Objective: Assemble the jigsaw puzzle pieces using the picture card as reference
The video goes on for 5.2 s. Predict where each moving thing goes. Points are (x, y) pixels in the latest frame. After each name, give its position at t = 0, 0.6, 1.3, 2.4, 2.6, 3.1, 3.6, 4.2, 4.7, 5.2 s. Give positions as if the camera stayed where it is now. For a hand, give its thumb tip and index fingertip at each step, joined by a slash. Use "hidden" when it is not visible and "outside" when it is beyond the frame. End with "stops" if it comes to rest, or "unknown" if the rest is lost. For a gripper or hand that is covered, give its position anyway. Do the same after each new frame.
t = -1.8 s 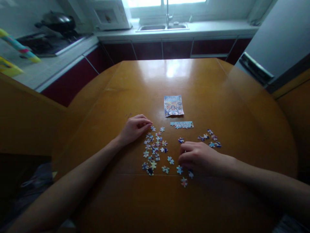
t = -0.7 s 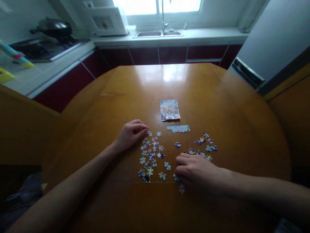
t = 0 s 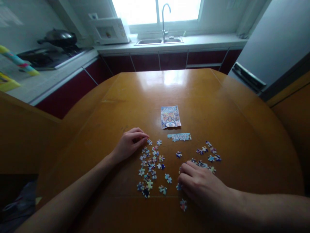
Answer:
light blue jigsaw piece: (179, 186) (185, 159) (182, 158) (183, 145) (180, 140) stops
left hand: (147, 139)/(149, 139) (147, 138)/(149, 137) (180, 160)/(179, 155) (175, 146)/(176, 143) (173, 143)/(178, 140) (175, 146)/(180, 143) (173, 146)/(179, 142) (174, 147)/(181, 142) (169, 144)/(177, 141) (173, 149)/(181, 145)
right hand: (183, 184)/(184, 189) (187, 161)/(185, 160) (184, 160)/(183, 159) (186, 149)/(184, 150) (183, 143)/(182, 145) (183, 143)/(180, 145) (186, 138)/(183, 139) (186, 138)/(184, 140) (198, 124)/(194, 124) (189, 136)/(186, 137)

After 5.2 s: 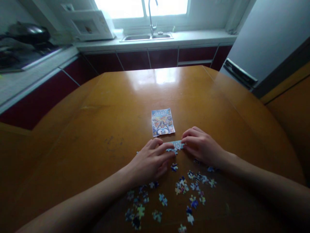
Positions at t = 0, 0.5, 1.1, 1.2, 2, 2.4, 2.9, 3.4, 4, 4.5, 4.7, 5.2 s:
left hand: (167, 162)/(176, 156) (170, 161)/(176, 157) (170, 161)/(178, 155) (170, 162)/(178, 155) (169, 164)/(177, 156) (158, 145)/(163, 140) (137, 162)/(140, 157) (137, 173)/(142, 168) (136, 164)/(140, 161) stops
right hand: (185, 145)/(182, 147) (182, 149)/(180, 149) (183, 146)/(181, 149) (183, 143)/(180, 145) (191, 128)/(187, 135) (200, 123)/(192, 129) (213, 114)/(202, 120) (212, 133)/(204, 137) (213, 127)/(207, 129) (210, 128)/(206, 131) stops

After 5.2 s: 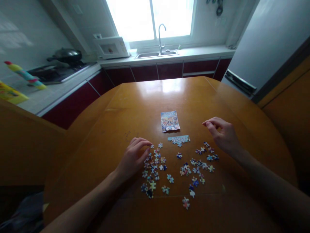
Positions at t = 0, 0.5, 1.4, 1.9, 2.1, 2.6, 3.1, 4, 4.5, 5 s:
light blue jigsaw piece: (170, 178) (170, 178) (170, 178) (170, 178) (170, 178) (170, 178) (171, 179) (173, 172) (183, 149) (182, 143)
left hand: (149, 148)/(152, 147) (150, 149)/(152, 147) (153, 149)/(154, 148) (153, 149)/(156, 148) (155, 149)/(157, 148) (152, 148)/(154, 147) (169, 178)/(173, 176) (170, 175)/(172, 172) (165, 159)/(170, 155) (174, 146)/(180, 143)
right hand: (206, 123)/(203, 127) (205, 125)/(201, 129) (201, 128)/(198, 132) (202, 127)/(199, 131) (202, 127)/(200, 131) (204, 126)/(201, 130) (203, 128)/(200, 131) (176, 175)/(175, 173) (186, 151)/(186, 151) (188, 145)/(187, 145)

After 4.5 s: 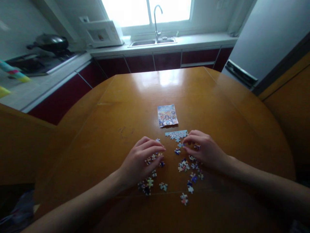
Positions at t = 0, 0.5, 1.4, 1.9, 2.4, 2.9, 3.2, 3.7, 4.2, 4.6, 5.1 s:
light blue jigsaw piece: (181, 145) (180, 139) (179, 139) (173, 139) (173, 139) (173, 140) hidden hidden hidden (173, 140) (173, 140)
left hand: (162, 157)/(167, 152) (172, 142)/(178, 138) (174, 144)/(179, 139) (170, 141)/(171, 139) (171, 141)/(172, 139) (171, 144)/(175, 140) (170, 144)/(177, 141) (165, 142)/(173, 140) (168, 139)/(174, 141) (158, 128)/(162, 127) (142, 138)/(145, 137)
right hand: (185, 147)/(184, 147) (186, 140)/(185, 141) (186, 140)/(185, 140) (183, 137)/(182, 137) (183, 138)/(181, 139) (184, 139)/(179, 139) (183, 141)/(177, 141) (183, 140)/(177, 141) (198, 123)/(190, 120) (216, 112)/(211, 108) (217, 111)/(212, 109)

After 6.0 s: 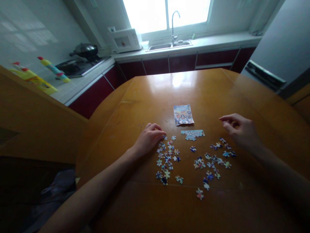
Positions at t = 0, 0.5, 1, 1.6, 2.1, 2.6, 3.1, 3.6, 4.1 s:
pale blue-white jigsaw piece: (165, 137) (165, 136) (187, 147) (196, 140) (197, 136) stops
left hand: (164, 137)/(166, 135) (164, 137)/(163, 137) (187, 149)/(188, 140) (186, 135)/(190, 135) (190, 139)/(195, 139) (190, 140)/(196, 138) stops
right hand: (223, 123)/(220, 121) (221, 124)/(217, 122) (195, 154)/(191, 146) (202, 143)/(201, 142) (201, 137)/(200, 137) (200, 137)/(199, 138) (202, 139)/(200, 141) (203, 140)/(199, 141) (205, 136)/(201, 138)

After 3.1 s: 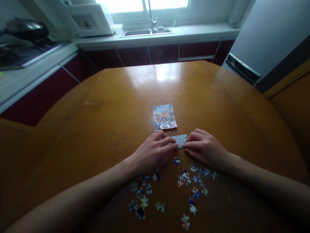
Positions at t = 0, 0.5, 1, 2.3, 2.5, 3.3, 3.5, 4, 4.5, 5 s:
left hand: (174, 152)/(180, 148) (174, 154)/(183, 148) (173, 154)/(182, 147) (162, 143)/(170, 141) (159, 138)/(165, 136) (160, 144)/(167, 142) (163, 146)/(170, 143) (164, 148)/(173, 143) (167, 155)/(177, 147) (171, 158)/(185, 148)
right hand: (187, 149)/(184, 151) (188, 150)/(183, 150) (190, 145)/(186, 147) (202, 132)/(198, 133) (207, 127)/(202, 128) (211, 128)/(205, 128) (208, 129)/(204, 130) (203, 134)/(198, 133) (191, 150)/(188, 151) (188, 151)/(185, 150)

